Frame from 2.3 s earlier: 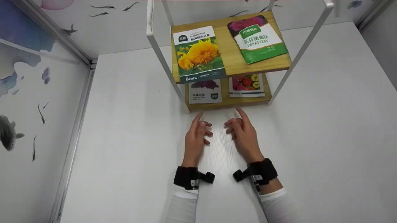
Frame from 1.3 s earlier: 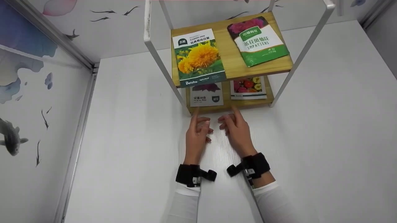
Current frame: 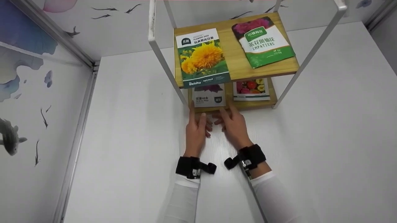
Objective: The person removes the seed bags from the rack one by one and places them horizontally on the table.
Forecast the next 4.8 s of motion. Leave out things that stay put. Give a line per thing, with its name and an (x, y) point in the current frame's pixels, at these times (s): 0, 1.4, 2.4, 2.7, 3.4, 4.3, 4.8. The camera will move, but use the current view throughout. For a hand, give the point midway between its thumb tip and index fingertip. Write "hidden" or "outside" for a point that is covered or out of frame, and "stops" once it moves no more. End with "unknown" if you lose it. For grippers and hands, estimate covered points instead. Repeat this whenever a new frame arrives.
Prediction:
white seed bag with purple flower: (209, 89) (209, 89) (212, 92) (212, 92) (213, 93) (215, 99) (213, 107)
left hand: (202, 109) (201, 106) (201, 109) (200, 110) (201, 110) (203, 116) (202, 122)
right hand: (228, 103) (225, 104) (228, 105) (231, 103) (231, 104) (234, 112) (234, 118)

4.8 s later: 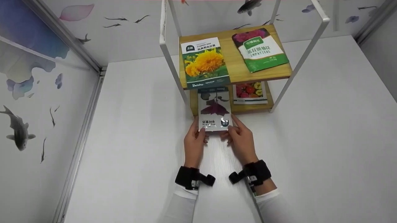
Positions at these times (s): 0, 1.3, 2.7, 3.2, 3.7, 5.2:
white seed bag with purple flower: (214, 109) (217, 120) (214, 130) (212, 131) (210, 131) (208, 138)
left hand: (203, 123) (204, 134) (200, 145) (199, 145) (197, 146) (194, 152)
right hand: (233, 120) (236, 134) (233, 145) (231, 147) (229, 148) (226, 156)

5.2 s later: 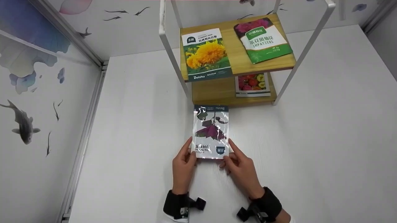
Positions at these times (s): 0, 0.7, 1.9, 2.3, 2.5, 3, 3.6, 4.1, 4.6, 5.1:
white seed bag with purple flower: (210, 131) (208, 133) (183, 131) (175, 131) (170, 133) (166, 133) (164, 134) (165, 135) stops
left hand: (196, 145) (194, 148) (170, 148) (163, 148) (159, 150) (154, 150) stops
right hand: (228, 149) (227, 150) (202, 148) (195, 148) (190, 149) (186, 148) (182, 149) (183, 149) (182, 150) (180, 154)

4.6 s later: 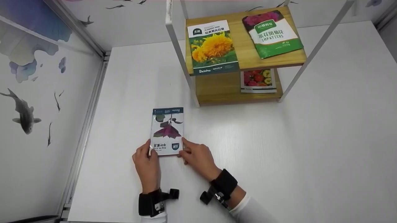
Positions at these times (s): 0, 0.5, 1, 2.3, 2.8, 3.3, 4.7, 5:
left hand: (155, 145) (156, 145) (155, 145) (158, 143) (162, 143) (175, 141) (209, 137) (218, 132)
right hand: (184, 145) (182, 149) (181, 148) (187, 144) (200, 140) (216, 135) (263, 126) (270, 123)

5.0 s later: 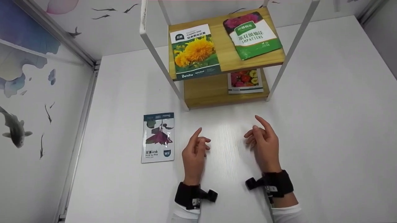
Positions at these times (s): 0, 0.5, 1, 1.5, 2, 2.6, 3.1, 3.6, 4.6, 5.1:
left hand: (206, 135) (213, 131) (221, 122) (225, 114) (227, 109) (229, 103) (230, 97) (233, 93) (231, 96) (229, 97)
right hand: (258, 123) (260, 122) (260, 118) (261, 108) (262, 103) (262, 101) (264, 96) (263, 88) (261, 90) (259, 92)

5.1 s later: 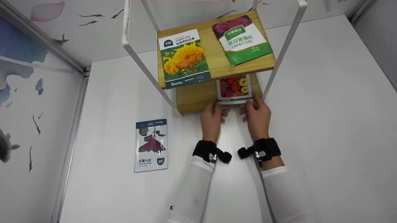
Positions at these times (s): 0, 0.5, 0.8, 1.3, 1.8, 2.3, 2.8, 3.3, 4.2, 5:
white seed bag with multicolored flowers: (234, 85) (234, 85) (234, 86) (233, 90) (235, 91) (235, 92) (235, 97) (233, 98) (233, 101) (231, 111)
left hand: (221, 102) (221, 103) (222, 101) (220, 100) (222, 102) (222, 103) (221, 108) (219, 111) (219, 115) (217, 125)
right hand: (252, 96) (252, 97) (252, 97) (251, 102) (253, 103) (254, 104) (254, 112) (252, 114) (253, 118) (251, 127)

